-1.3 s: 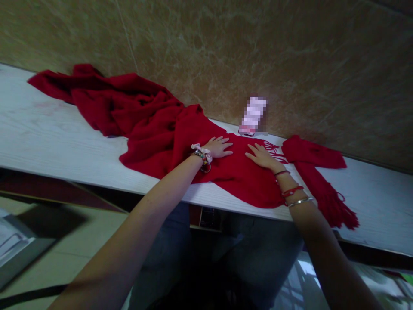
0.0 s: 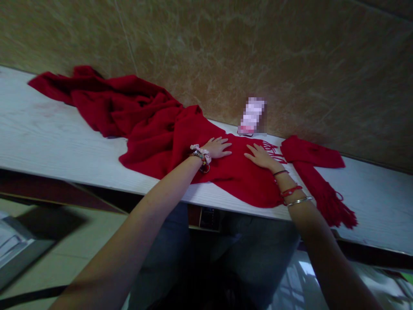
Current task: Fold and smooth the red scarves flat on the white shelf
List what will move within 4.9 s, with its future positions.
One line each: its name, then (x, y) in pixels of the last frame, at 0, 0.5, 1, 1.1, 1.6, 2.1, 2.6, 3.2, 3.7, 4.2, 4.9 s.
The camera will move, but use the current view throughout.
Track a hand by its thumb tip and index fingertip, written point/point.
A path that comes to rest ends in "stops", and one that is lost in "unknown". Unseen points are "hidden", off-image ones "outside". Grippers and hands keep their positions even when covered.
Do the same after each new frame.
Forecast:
left hand: (231, 153)/(231, 144) (231, 154)/(228, 143) (231, 153)/(228, 143) (231, 153)/(227, 142) (230, 149)/(226, 138) (219, 142)/(219, 136) (219, 163)/(222, 152) (214, 163)/(220, 155) (198, 174)/(218, 170) (202, 164)/(208, 165) (202, 163)/(204, 162)
right hand: (243, 154)/(246, 146) (239, 154)/(239, 143) (248, 151)/(250, 142) (238, 147)/(238, 138) (253, 143)/(256, 139) (244, 156)/(245, 147) (233, 173)/(232, 159) (249, 177)/(243, 166) (253, 200)/(246, 192) (262, 179)/(254, 179) (274, 182)/(270, 185)

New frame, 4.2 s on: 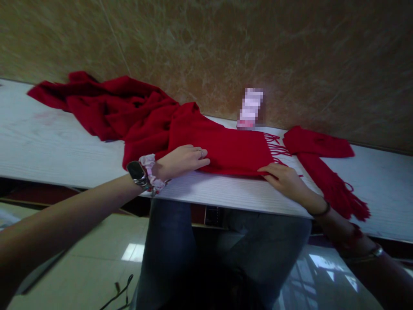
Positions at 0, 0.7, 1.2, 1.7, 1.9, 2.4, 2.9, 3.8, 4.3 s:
large red fringed scarf: (188, 135) (189, 133) (193, 137) (192, 140) (191, 145) (194, 148) (192, 149) (191, 151) hidden
left hand: (200, 161)/(207, 162) (199, 161)/(201, 160) (170, 137)/(177, 137) (158, 159)/(171, 162) (153, 167)/(168, 173) (208, 148)/(209, 140) (203, 144)/(204, 136) (201, 142)/(203, 136) unknown
right hand: (264, 174)/(256, 174) (276, 176)/(273, 179) (285, 156)/(281, 159) (290, 163)/(283, 168) (290, 185)/(286, 189) (244, 152)/(243, 143) stops

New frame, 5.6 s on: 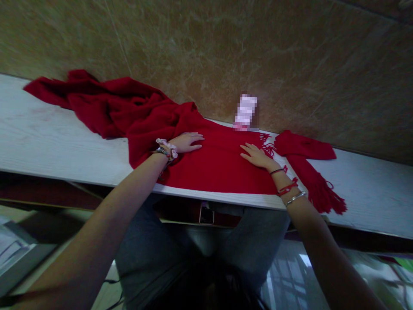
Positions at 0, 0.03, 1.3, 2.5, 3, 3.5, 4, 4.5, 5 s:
right hand: (240, 155)/(240, 147) (241, 156)/(240, 147) (247, 153)/(249, 146) (246, 153)/(248, 146) (242, 155)/(242, 147) (242, 155)/(241, 147) (241, 155)/(242, 147) (242, 155)/(242, 147) (237, 158)/(236, 149)

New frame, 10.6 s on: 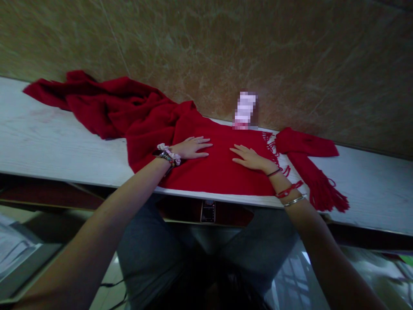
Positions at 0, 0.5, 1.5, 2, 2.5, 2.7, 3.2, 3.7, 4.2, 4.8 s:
left hand: (208, 155)/(212, 145) (207, 149)/(209, 143) (213, 144)/(214, 137) (210, 143)/(211, 135) (216, 145)/(216, 138) (216, 143)/(216, 137) (212, 140)/(213, 134) (212, 139)/(213, 133) (211, 139)/(212, 134) (212, 149)/(216, 141)
right hand: (232, 160)/(229, 149) (241, 152)/(242, 144) (233, 146)/(235, 137) (239, 146)/(242, 138) (244, 149)/(244, 142) (244, 144)/(247, 137) (248, 144)/(249, 138) (220, 144)/(218, 137) (246, 142)/(247, 135) (251, 148)/(251, 142)

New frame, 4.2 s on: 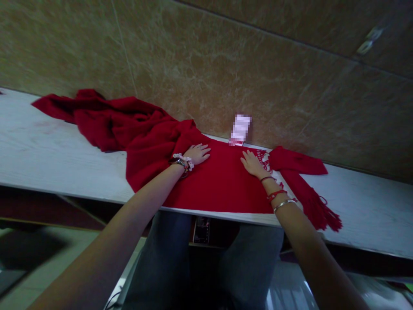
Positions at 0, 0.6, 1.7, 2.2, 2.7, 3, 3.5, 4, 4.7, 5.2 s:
large red fringed scarf: (185, 169) (185, 168) (186, 169) (184, 165) (182, 163) stops
left hand: (209, 155)/(210, 150) (209, 164)/(213, 157) (209, 165)/(212, 157) (209, 165)/(212, 157) (237, 174)/(240, 165) (226, 172)/(230, 165) (225, 172)/(229, 165) unknown
right hand: (241, 159)/(243, 153) (246, 165)/(247, 159) (237, 169)/(239, 161) (254, 178)/(249, 171) (262, 183)/(260, 183) (274, 186)/(270, 187) (264, 189)/(262, 190) (266, 194)/(262, 197) (267, 191)/(263, 194) (264, 171)/(261, 173)

